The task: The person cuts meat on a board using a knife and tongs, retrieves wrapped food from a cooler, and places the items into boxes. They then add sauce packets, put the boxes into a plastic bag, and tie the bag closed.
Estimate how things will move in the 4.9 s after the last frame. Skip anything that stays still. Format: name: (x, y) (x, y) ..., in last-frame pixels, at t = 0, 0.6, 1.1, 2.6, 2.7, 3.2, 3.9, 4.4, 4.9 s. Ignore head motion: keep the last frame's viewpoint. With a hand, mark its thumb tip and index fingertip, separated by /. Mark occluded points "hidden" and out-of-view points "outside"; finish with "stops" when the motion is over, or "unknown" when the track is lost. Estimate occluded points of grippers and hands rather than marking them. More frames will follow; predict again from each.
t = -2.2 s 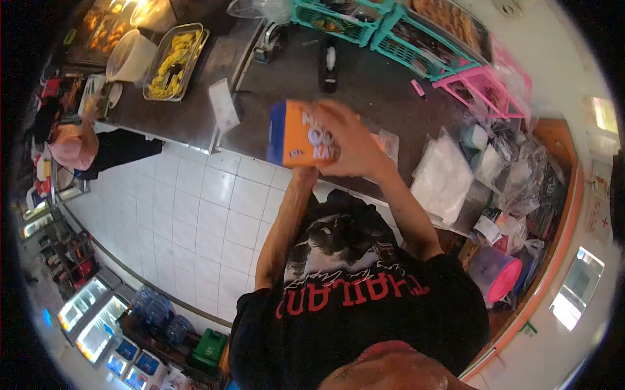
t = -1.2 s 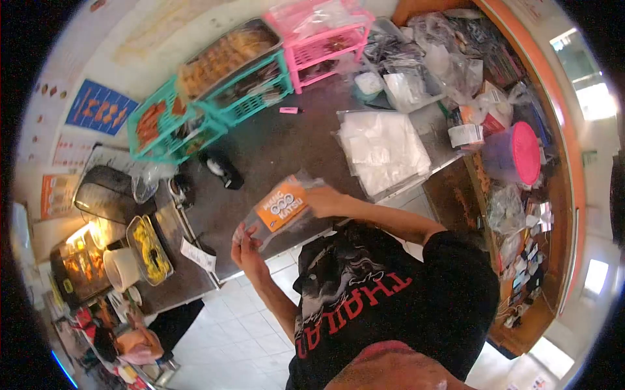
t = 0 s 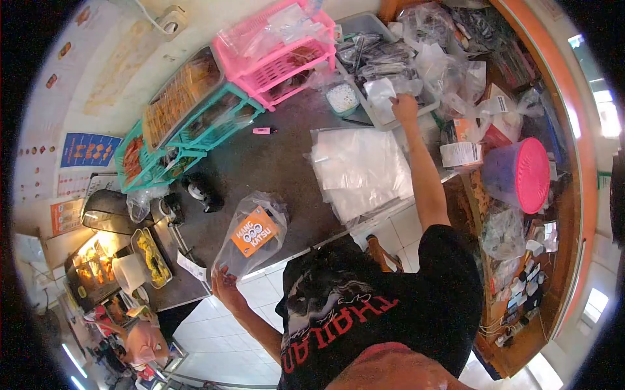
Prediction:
orange and blue Mang Katsu box: (254, 232) (254, 232) (254, 232) (254, 232) (254, 232) (245, 237) (269, 220) (268, 217) (267, 223)
clear plastic bag: (251, 235) (248, 237) (232, 250) (236, 249) (231, 250) (228, 258) (253, 238) (247, 234) (247, 242)
small white plastic packet: (381, 94) (426, 65) (304, 148) (307, 143) (227, 229) hidden hidden hidden hidden
left hand: (220, 272)/(216, 264) (217, 272)/(216, 263) (211, 273)/(206, 263) (216, 275)/(212, 265) (218, 274)/(213, 264) (214, 281)/(210, 272) (242, 255)/(217, 241) (248, 238)/(239, 230) (276, 229)/(264, 222)
right hand: (388, 101)/(395, 100) (413, 93)/(421, 90) (291, 164)/(289, 155) (313, 179)/(308, 169) (252, 254)/(247, 249) (236, 266)/(233, 261) (270, 236)/(254, 214) (257, 241)/(251, 227) (243, 269)/(236, 259)

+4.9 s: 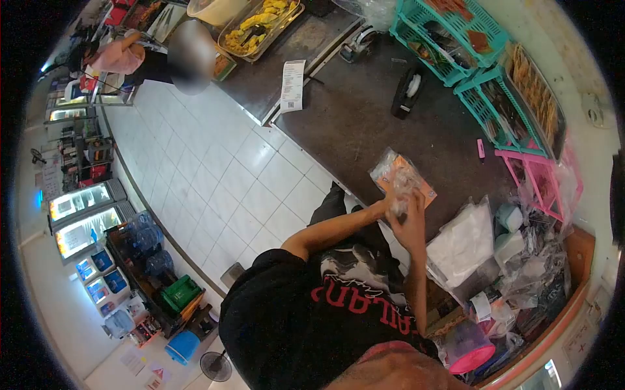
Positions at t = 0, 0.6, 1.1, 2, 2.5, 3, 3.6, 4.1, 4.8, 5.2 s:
orange and blue Mang Katsu box: (406, 181) (404, 210) (421, 239) (436, 302) (410, 254) (478, 240) (423, 200) stops
orange and blue Mang Katsu box: hidden hidden hidden (449, 312) (421, 277) (473, 262) hidden hidden hidden hidden
clear plastic bag: (402, 183) (400, 212) (418, 240) (446, 308) (423, 262) (482, 249) (423, 199) (430, 198) stops
small white bag clip: hidden hidden hidden hidden hidden hidden hidden (527, 234) (453, 234) (445, 221)
left hand: (412, 201)/(416, 185) (407, 213)/(404, 208) (436, 253)/(420, 262) (504, 349)/(457, 347) (512, 196)/(505, 233) (508, 196)/(492, 207) (432, 201)/(425, 200) (444, 201)/(436, 196) (448, 194)/(445, 193) (440, 204)/(442, 198)
right hand: (396, 208)/(404, 195) (421, 216)/(404, 206) (448, 238)/(424, 209) (472, 266)/(452, 219) (499, 291)/(495, 263) (473, 273)/(496, 254) (517, 224)/(517, 225) (523, 232)/(525, 231) (453, 230)/(454, 229) (428, 209)/(433, 204)

